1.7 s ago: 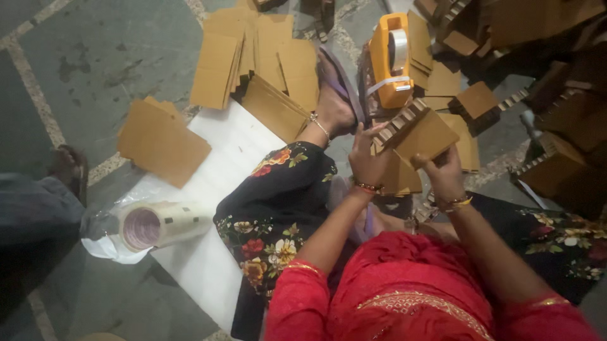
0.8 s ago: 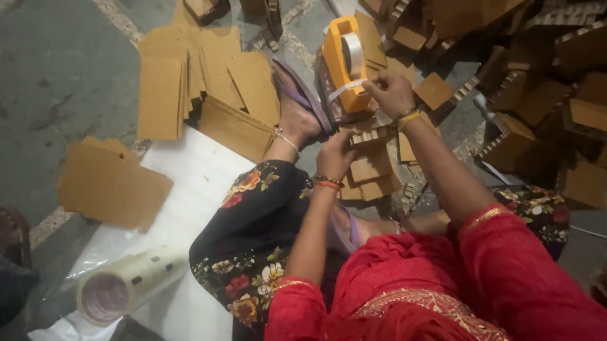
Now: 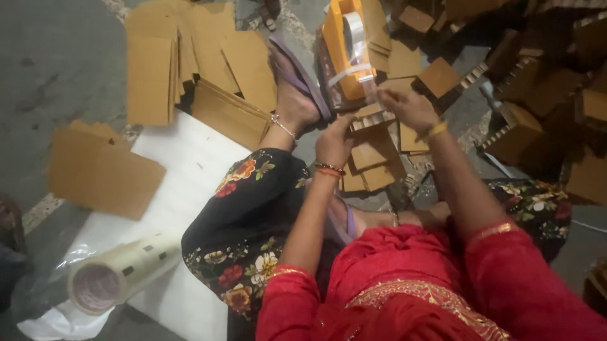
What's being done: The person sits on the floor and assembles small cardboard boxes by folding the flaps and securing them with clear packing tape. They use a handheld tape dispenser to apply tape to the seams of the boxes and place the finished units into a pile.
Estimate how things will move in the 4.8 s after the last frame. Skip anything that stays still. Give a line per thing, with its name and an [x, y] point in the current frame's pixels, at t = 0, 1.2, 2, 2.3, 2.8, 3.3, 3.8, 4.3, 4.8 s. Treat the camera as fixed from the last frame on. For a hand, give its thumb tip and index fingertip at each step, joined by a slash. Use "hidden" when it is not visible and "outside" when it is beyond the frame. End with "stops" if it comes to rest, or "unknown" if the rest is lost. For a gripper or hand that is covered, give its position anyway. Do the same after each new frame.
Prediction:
honeycomb cardboard corner piece: [373, 135] [369, 139] [372, 131] [371, 133] [369, 132] [386, 140] [389, 154] hidden hidden
left hand: [351, 137]/[353, 116] [354, 142]/[361, 119] [357, 136]/[352, 108] [355, 137]/[352, 116] [351, 138]/[355, 116] [367, 146]/[380, 126] [360, 159]/[360, 140] [334, 155]/[334, 152] [350, 145]/[336, 131]
right hand: [380, 98]/[381, 94] [380, 138]/[375, 121] [380, 132]/[383, 140] [382, 131]/[389, 127] [351, 103]/[361, 104] [378, 119]/[382, 121] [411, 156]/[405, 128] [527, 12]/[506, 5] [448, 85]/[462, 78]

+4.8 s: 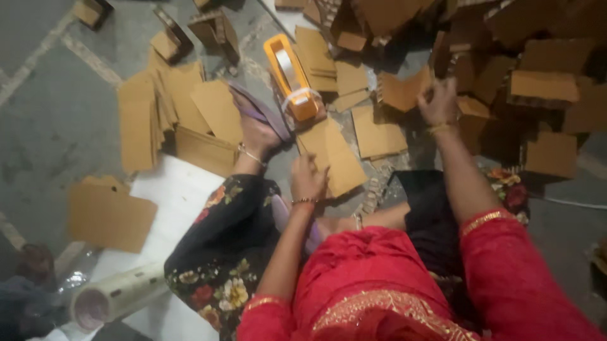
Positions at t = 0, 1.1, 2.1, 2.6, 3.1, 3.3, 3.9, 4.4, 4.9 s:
honeycomb cardboard corner piece: [405, 93] [341, 179] [341, 173] [337, 184] [346, 171] [345, 169] [342, 157] stops
flat cardboard sheet: [378, 130] [378, 130] [379, 126] [348, 150] [345, 187] [344, 186] [343, 169] [336, 174] [337, 171]
left hand: [328, 166]/[314, 155] [324, 148]/[312, 134] [327, 171]/[325, 158] [327, 169]/[324, 154] [332, 183]/[334, 162] [342, 176]/[336, 161] [323, 161]/[326, 144] stops
right hand: [419, 94]/[430, 85] [355, 164]/[345, 159] [364, 151]/[373, 132] [355, 191]/[359, 165] [341, 192]/[353, 171] [340, 194]/[349, 172] [327, 101]/[331, 91] [346, 161]/[354, 168] [326, 118]/[332, 123]

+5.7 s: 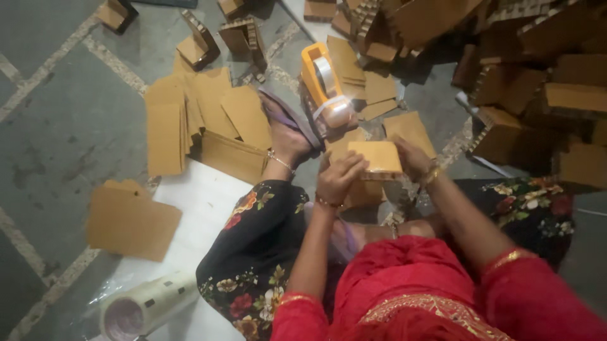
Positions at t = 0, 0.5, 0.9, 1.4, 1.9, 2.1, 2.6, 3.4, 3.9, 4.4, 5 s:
honeycomb cardboard corner piece: [372, 167] [364, 151] [364, 159] [364, 155] [366, 159] [367, 155] [377, 157] [358, 159] [357, 154] [360, 153] [353, 151]
left hand: [353, 168]/[359, 163] [341, 160]/[317, 148] [347, 161]/[350, 144] [349, 158]/[349, 141] [352, 158]/[355, 141] [350, 157]/[353, 139] [359, 165]/[370, 149] [348, 158]/[343, 146] [349, 154]/[343, 140] [349, 156]/[347, 141] [341, 155]/[344, 139]
right hand: [394, 138]/[378, 141] [375, 146]/[375, 128] [362, 111]/[364, 105] [369, 150]/[374, 163] [362, 129]/[366, 119] [352, 123]/[352, 124] [380, 133]/[378, 129] [369, 111]/[365, 113] [367, 139]/[367, 145] [362, 149]/[360, 125] [351, 133]/[354, 134]

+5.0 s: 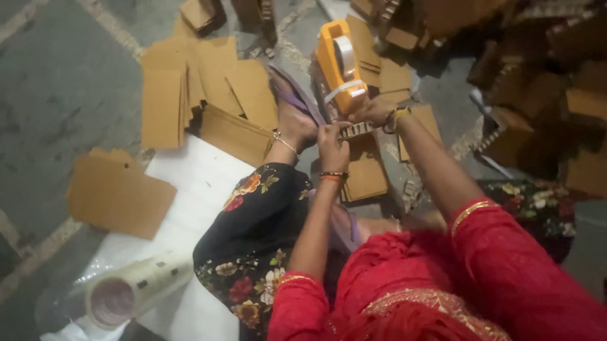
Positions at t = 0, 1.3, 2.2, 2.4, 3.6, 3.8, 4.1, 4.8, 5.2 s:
honeycomb cardboard corner piece: [457, 13] [453, 1] [382, 168] [381, 167] [362, 183] [369, 171] [369, 162] [371, 159] [374, 152]
flat cardboard sheet: [419, 132] [419, 132] [419, 132] [419, 132] [419, 132] [419, 132] [415, 125] [413, 131] [371, 173]
left hand: [345, 143]/[351, 126] [364, 154]/[368, 157] [349, 165]/[345, 136] [354, 167]/[349, 139] [355, 177]/[347, 160] [345, 170]/[350, 152] [348, 162]/[350, 145] [352, 159]/[358, 139] [364, 158]/[363, 141]
right hand: [355, 121]/[358, 122] outside [411, 155]/[404, 153] [416, 142]/[410, 131] [381, 171]/[372, 154] [386, 150]/[388, 128] [399, 147]/[413, 127] [400, 162]/[413, 141] [363, 180]/[372, 158]

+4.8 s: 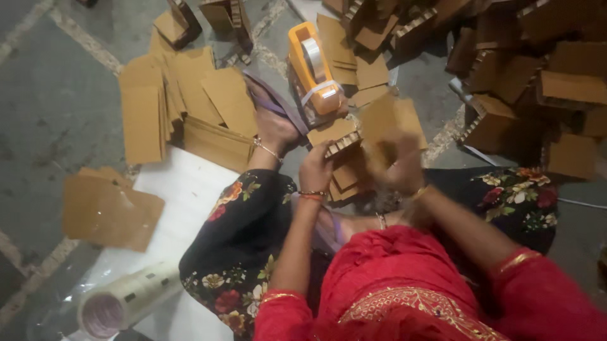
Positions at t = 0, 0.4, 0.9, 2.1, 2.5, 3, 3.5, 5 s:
honeycomb cardboard corner piece: [345, 159] [347, 153] [350, 157] [347, 148] [345, 147] [347, 147] [346, 147] [348, 154]
flat cardboard sheet: [381, 130] [346, 173] [352, 170] [348, 164] [348, 161] [348, 164] [347, 163] hidden
left hand: [328, 160]/[331, 141] [338, 159]/[336, 142] [331, 159]/[332, 140] [328, 150]/[330, 130] [325, 148]/[329, 130] [328, 149]/[332, 130] [325, 148]/[334, 131] [338, 152]/[338, 133]
right hand: [372, 161]/[383, 139] [339, 180]/[347, 159] [362, 142]/[366, 135] [345, 138]/[347, 117] [338, 102]/[343, 109] [351, 142]/[363, 118] [345, 117]/[346, 114] [324, 77]/[335, 82]

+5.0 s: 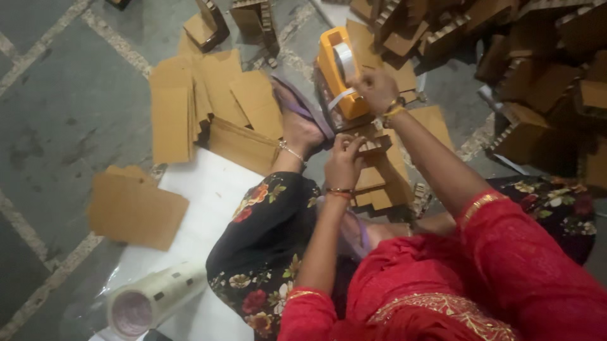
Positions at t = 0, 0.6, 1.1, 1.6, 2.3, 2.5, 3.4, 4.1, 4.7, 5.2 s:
honeycomb cardboard corner piece: [372, 159] [375, 161] [371, 163] [383, 168] [372, 147] [370, 144] [370, 144] [393, 168] [415, 206] hidden
left hand: [361, 157]/[362, 138] [356, 158]/[364, 143] [354, 158]/[362, 145] [371, 173]/[382, 164] [370, 155]/[353, 133] [356, 153]/[359, 130] [356, 154]/[354, 132] [376, 172]/[386, 153] [362, 178]/[367, 167] [368, 173]/[362, 163]
right hand: [349, 82]/[359, 87] [386, 156]/[395, 146] [361, 125]/[368, 120] [389, 145]/[385, 137] [385, 151]/[382, 132] [379, 124]/[376, 112] [381, 146]/[389, 135] [389, 146]/[384, 143] [428, 193]/[420, 175] [519, 101]/[556, 76]

